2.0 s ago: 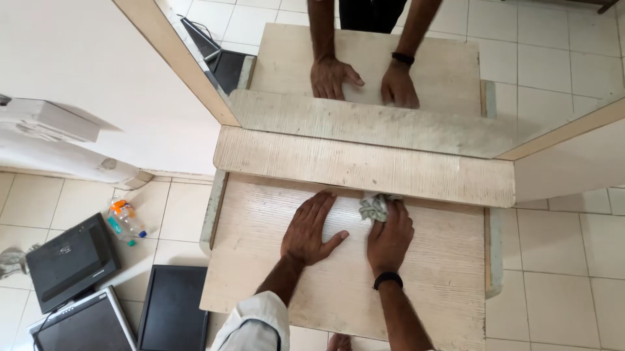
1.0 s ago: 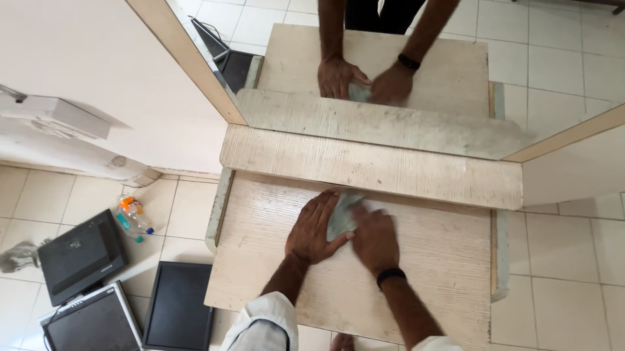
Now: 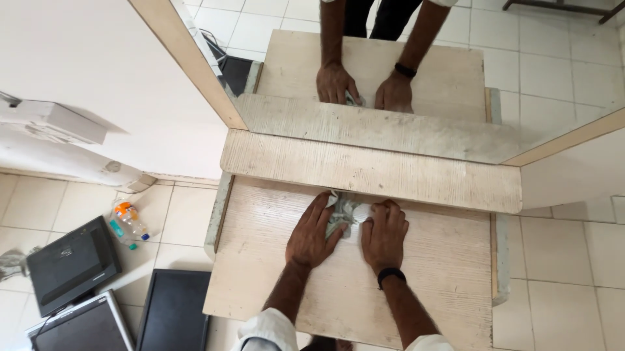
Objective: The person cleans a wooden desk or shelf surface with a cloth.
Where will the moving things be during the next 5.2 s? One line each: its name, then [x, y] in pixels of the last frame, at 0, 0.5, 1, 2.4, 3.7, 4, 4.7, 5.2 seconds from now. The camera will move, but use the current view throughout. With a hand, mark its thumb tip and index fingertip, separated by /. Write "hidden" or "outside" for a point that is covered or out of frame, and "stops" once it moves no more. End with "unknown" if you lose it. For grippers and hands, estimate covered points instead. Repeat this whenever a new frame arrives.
crumpled grey-green cloth: [343, 213] [351, 252] [359, 242] [333, 204] [366, 228] [323, 208] [359, 214] [318, 204]
left hand: [345, 225]/[333, 206] [348, 276]/[346, 249] [353, 262]/[354, 239] [338, 212]/[328, 188] [364, 258]/[361, 230] [335, 226]/[318, 204] [361, 223]/[349, 195] [329, 221]/[317, 200]
right hand: [370, 220]/[373, 209] [373, 213]/[374, 208] [373, 216]/[374, 213] [365, 214]/[372, 210] [364, 215]/[372, 212] [360, 215]/[372, 210] [362, 216]/[376, 206] [352, 218]/[369, 205]

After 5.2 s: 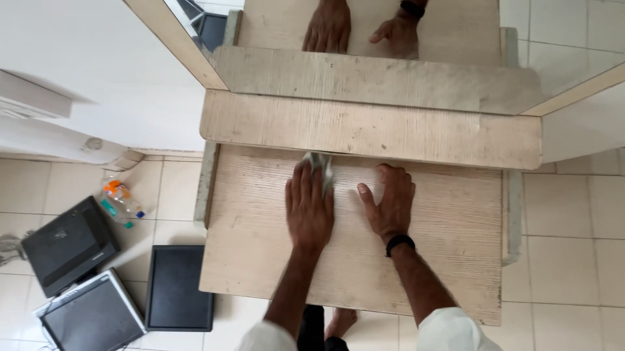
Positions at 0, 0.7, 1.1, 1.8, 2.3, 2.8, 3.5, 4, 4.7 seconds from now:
crumpled grey-green cloth: [318, 170] [365, 178] [311, 185] [345, 186] [354, 195] [365, 197] [347, 190] [340, 202] [339, 198]
left hand: [331, 188]/[318, 165] [359, 188]/[352, 163] [327, 209]/[312, 186] [318, 186]/[319, 167] [318, 192]/[315, 171] [319, 193]/[315, 171] [322, 196]/[317, 173] [321, 194]/[316, 170] [327, 192]/[316, 170]
right hand: [357, 184]/[376, 169] [357, 182]/[377, 169] [356, 183]/[376, 169] [341, 209]/[344, 191] [354, 218]/[364, 196] [369, 211]/[360, 203] [337, 229]/[337, 220] [342, 225]/[340, 196] [387, 191]/[386, 170]

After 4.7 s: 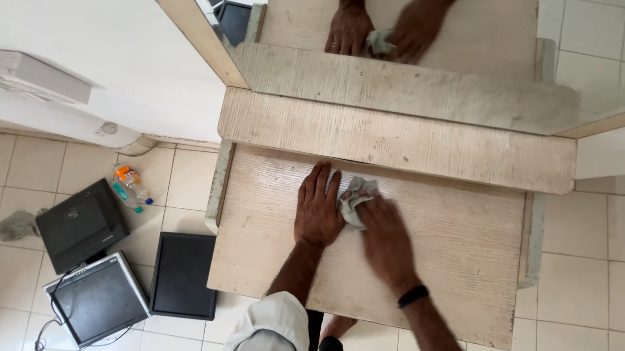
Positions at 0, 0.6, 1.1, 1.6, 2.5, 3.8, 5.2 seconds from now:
crumpled grey-green cloth: [358, 200] [368, 200] [352, 204] [355, 203] [359, 200] [347, 173] [350, 174]
left hand: [346, 193]/[336, 170] [346, 190]/[337, 168] [346, 193]/[337, 168] [370, 210]/[345, 164] [359, 202]/[346, 176] [353, 174]/[348, 164] [351, 175]/[338, 151]
right hand: [409, 197]/[410, 175] [377, 221]/[372, 199] [359, 224]/[356, 204] [358, 220]/[355, 199] [365, 227]/[390, 183] [392, 210]/[416, 183] [414, 215]/[412, 188]

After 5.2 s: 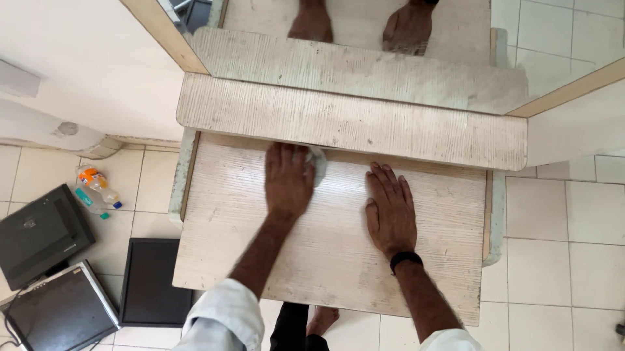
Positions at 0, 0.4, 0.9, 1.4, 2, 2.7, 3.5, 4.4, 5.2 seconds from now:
crumpled grey-green cloth: [312, 164] [310, 186] [336, 199] [343, 213] [336, 215] [310, 199] [323, 182] [359, 205] [348, 200]
left hand: [313, 164]/[299, 141] [314, 192]/[311, 169] [335, 202]/[335, 176] [344, 224]/[344, 194] [334, 225]/[335, 199] [312, 209]/[305, 183] [327, 175]/[318, 148] [339, 213]/[347, 175] [321, 183]/[315, 158]
right hand: [374, 201]/[371, 174] [377, 197]/[377, 173] [368, 201]/[368, 173] [369, 199]/[371, 173] [369, 199]/[372, 176] [369, 197]/[376, 176] [359, 210]/[383, 177] [356, 213]/[367, 187] [348, 217]/[355, 194]

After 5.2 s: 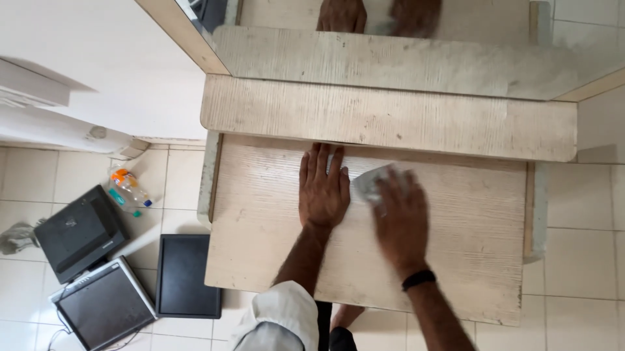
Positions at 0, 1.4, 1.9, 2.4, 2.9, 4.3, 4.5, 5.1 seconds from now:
crumpled grey-green cloth: [373, 185] [350, 186] [366, 174] [380, 169] [403, 171] [350, 180] [370, 210] [373, 204]
left hand: [345, 169]/[338, 144] [363, 185]/[338, 151] stops
right hand: [374, 202]/[381, 179] [353, 193]/[351, 169] [373, 188]/[371, 162] [384, 178]/[386, 153] [407, 187]/[407, 162] [358, 187]/[357, 165] [369, 230]/[373, 204] [365, 223]/[361, 199]

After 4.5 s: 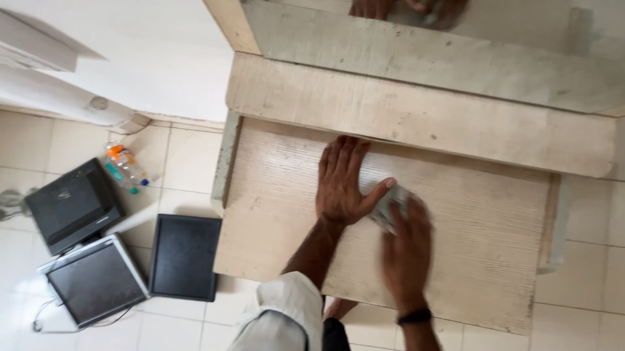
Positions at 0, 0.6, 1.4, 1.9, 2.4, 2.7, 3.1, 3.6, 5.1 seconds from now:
crumpled grey-green cloth: [391, 205] [395, 199] [413, 169] [385, 183] [391, 181] [368, 171] [400, 208] [413, 179] [360, 155]
left hand: [394, 180]/[365, 140] [392, 177]/[363, 135] [388, 176]/[359, 135] [401, 190]/[379, 147] [381, 186]/[380, 163] [361, 179]/[378, 165] [384, 217]/[398, 191] [412, 205]/[412, 179] [371, 170]/[362, 142]
right hand: [388, 226]/[395, 199] [383, 218]/[382, 193] [406, 181]/[418, 158] [373, 206]/[404, 158] [417, 191]/[422, 165] [418, 190]/[425, 163] [430, 190]/[440, 162] [423, 192]/[430, 164] [416, 188]/[427, 167]

